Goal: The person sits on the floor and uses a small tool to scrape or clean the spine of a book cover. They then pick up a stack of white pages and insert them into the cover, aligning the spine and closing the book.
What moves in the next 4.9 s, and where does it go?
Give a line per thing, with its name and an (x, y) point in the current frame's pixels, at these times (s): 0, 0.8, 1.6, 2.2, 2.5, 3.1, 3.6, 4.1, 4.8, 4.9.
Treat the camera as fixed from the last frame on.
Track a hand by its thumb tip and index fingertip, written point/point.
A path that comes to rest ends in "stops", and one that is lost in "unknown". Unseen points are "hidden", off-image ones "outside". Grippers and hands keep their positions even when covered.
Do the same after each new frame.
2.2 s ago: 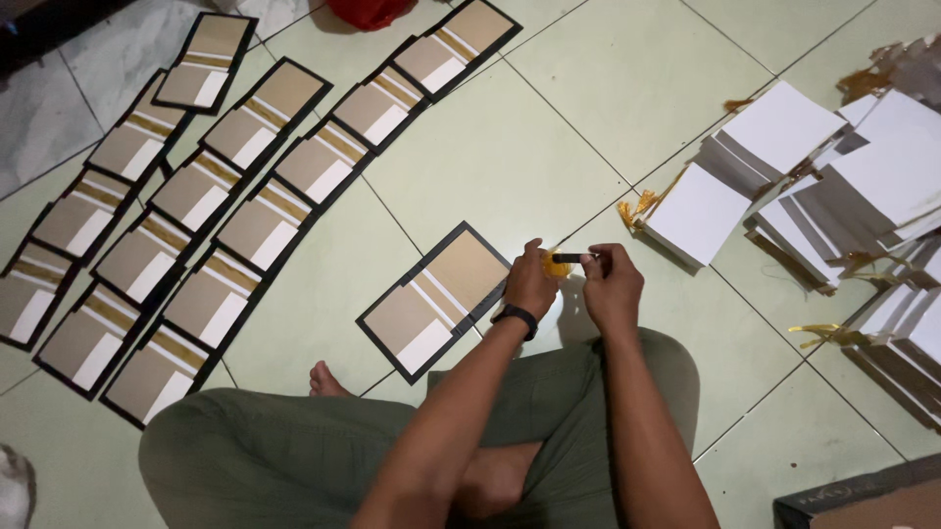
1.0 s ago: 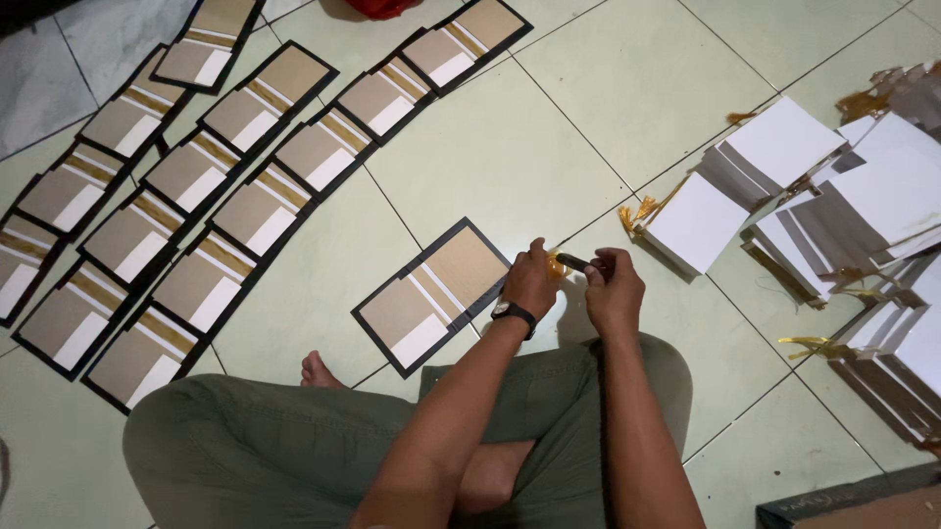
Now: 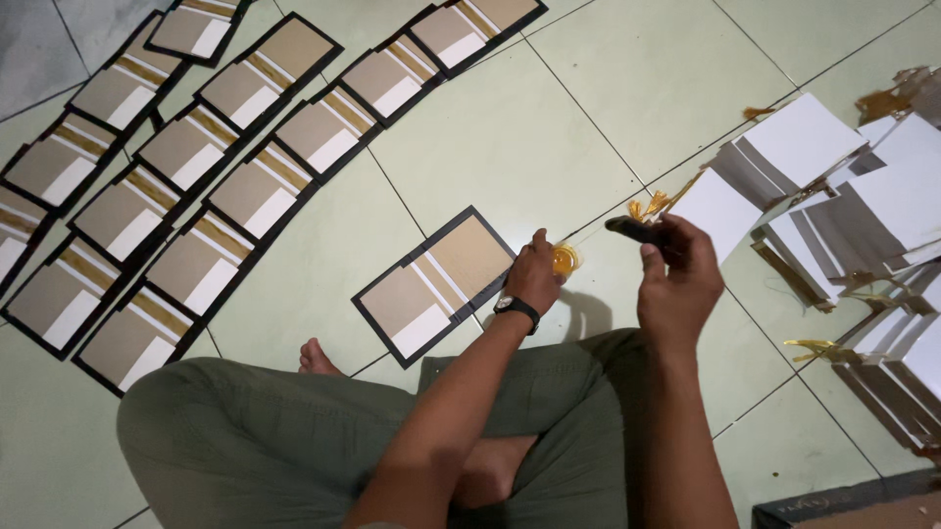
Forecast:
small dark glue spreader tool: (635, 231) (587, 263) (634, 235) (593, 262) (539, 251) (430, 256) (427, 263) (431, 267) (432, 262) (426, 258)
left hand: (557, 280)/(541, 234) (562, 282)/(541, 235) (562, 279)/(544, 238) (477, 282)/(464, 229) (369, 317)/(336, 253) (374, 328)/(344, 259) stops
right hand: (647, 246)/(667, 217) (596, 273)/(596, 250) (638, 254)/(647, 233) (589, 281)/(602, 260) (537, 267)/(546, 246) (438, 262)/(430, 243) (436, 271)/(426, 259) (439, 275)/(428, 266) (438, 272)/(430, 261) (435, 268)/(426, 257)

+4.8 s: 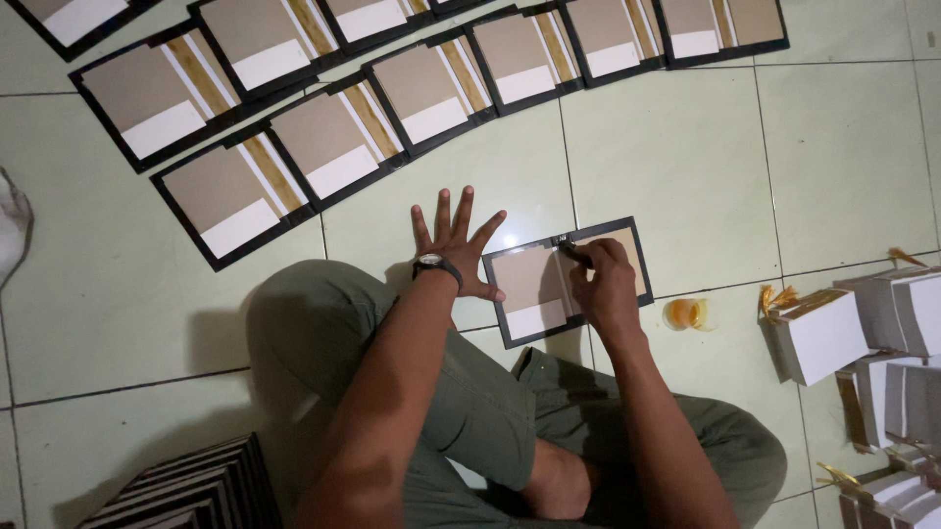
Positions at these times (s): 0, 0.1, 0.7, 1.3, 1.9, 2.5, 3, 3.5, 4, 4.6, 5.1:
small dark glue spreader tool: (576, 254) (576, 248) (576, 261) (583, 291) (586, 297) (588, 319) (591, 327) (590, 336) (594, 344) (729, 360) (718, 324)
right hand: (578, 267)/(575, 252) (580, 263)/(577, 248) (581, 276)/(576, 264) (582, 308)/(582, 293) (586, 314)/(582, 301) (593, 329)/(598, 321) (596, 334)/(598, 325) (598, 346)/(595, 341) (606, 347)/(604, 347) (756, 388)/(754, 363) (724, 330)/(735, 322)

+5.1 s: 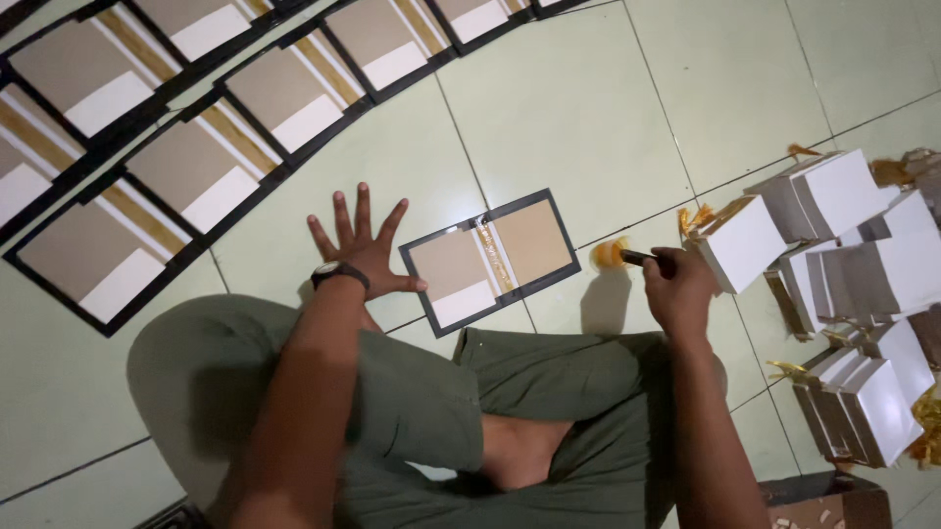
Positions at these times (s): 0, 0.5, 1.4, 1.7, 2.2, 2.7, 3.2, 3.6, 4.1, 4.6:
small dark glue spreader tool: (640, 259) (631, 255) (701, 260) (648, 263) (637, 260) (648, 261) (661, 261) (664, 263) (657, 260) (547, 246)
right hand: (646, 263)/(654, 252) (637, 253)/(640, 251) (725, 270)/(724, 255) (663, 270)/(666, 252) (649, 274)/(647, 257) (646, 281)/(655, 263) (648, 268)/(666, 255) (654, 271)/(671, 266) (658, 278)/(671, 268) (553, 260)/(558, 244)

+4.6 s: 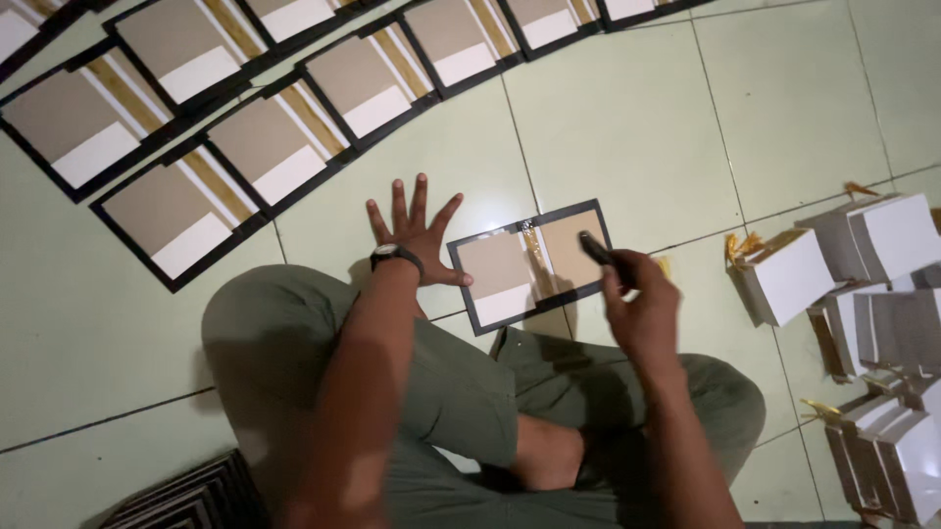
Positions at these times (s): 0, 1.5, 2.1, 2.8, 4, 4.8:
small dark glue spreader tool: (600, 254) (553, 274) (554, 285) (559, 295) (566, 309) (566, 315)
right hand: (605, 268)/(611, 253) (551, 285)/(559, 278) (558, 293)/(558, 287) (562, 305)/(563, 300) (569, 320)/(571, 311) (569, 325)/(576, 323)

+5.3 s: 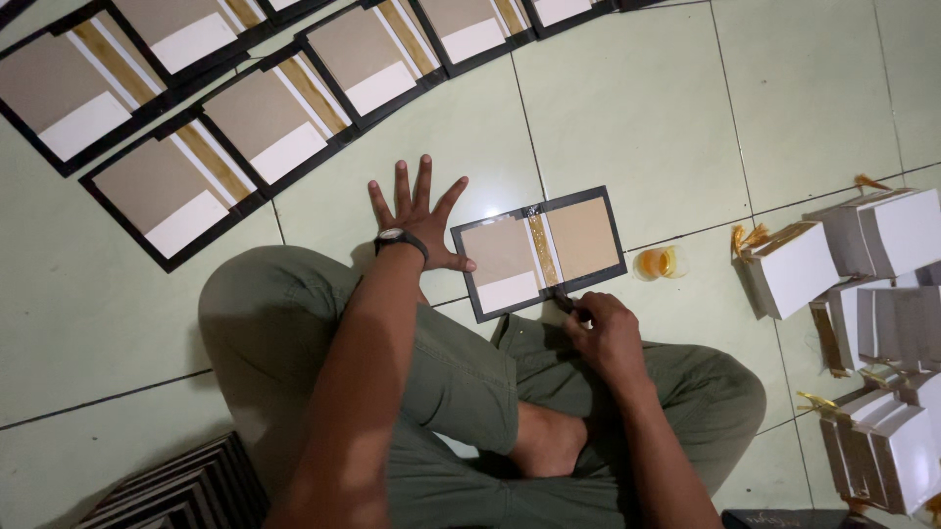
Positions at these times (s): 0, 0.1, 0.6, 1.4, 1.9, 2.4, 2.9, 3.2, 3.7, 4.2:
small dark glue spreader tool: (569, 304) (569, 303) (566, 268) (558, 251) (556, 248) (553, 233) (561, 259) (562, 267) (559, 275) (561, 290)
right hand: (570, 317)/(575, 311) (571, 312)/(574, 306) (567, 275)/(571, 265) (560, 262)/(563, 254) (557, 256)/(560, 250) (552, 243)/(555, 235) (560, 270)/(567, 260) (561, 277)/(568, 270) (560, 290)/(565, 281) (560, 305)/(567, 299)

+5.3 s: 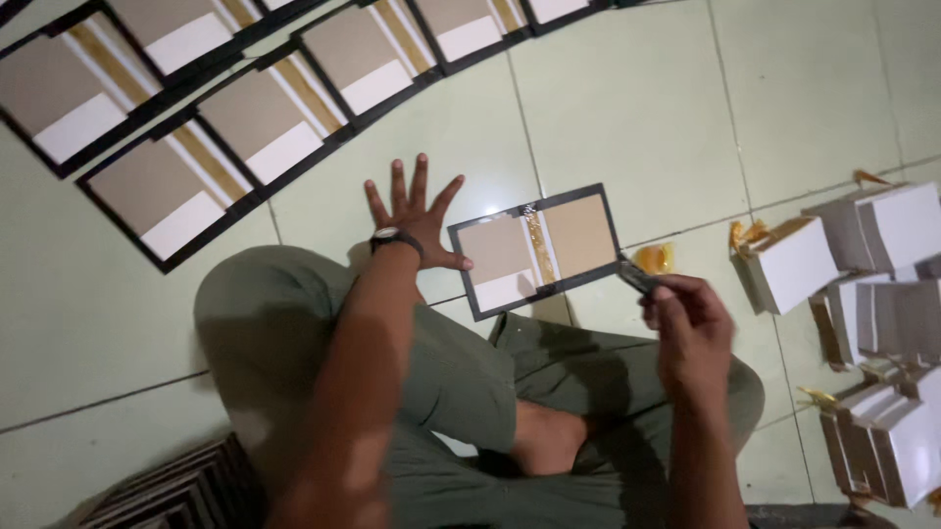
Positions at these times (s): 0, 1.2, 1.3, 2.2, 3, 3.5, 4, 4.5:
small dark glue spreader tool: (641, 281) (680, 261) (681, 262) (816, 286) (690, 273) (716, 275) (788, 280) (768, 279)
right hand: (661, 292)/(660, 281) (697, 252)/(692, 265) (704, 253)/(698, 268) (861, 287)/(856, 305) (699, 290)/(704, 277) (719, 288)/(723, 274) (783, 291)/(798, 276) (763, 298)/(777, 285)

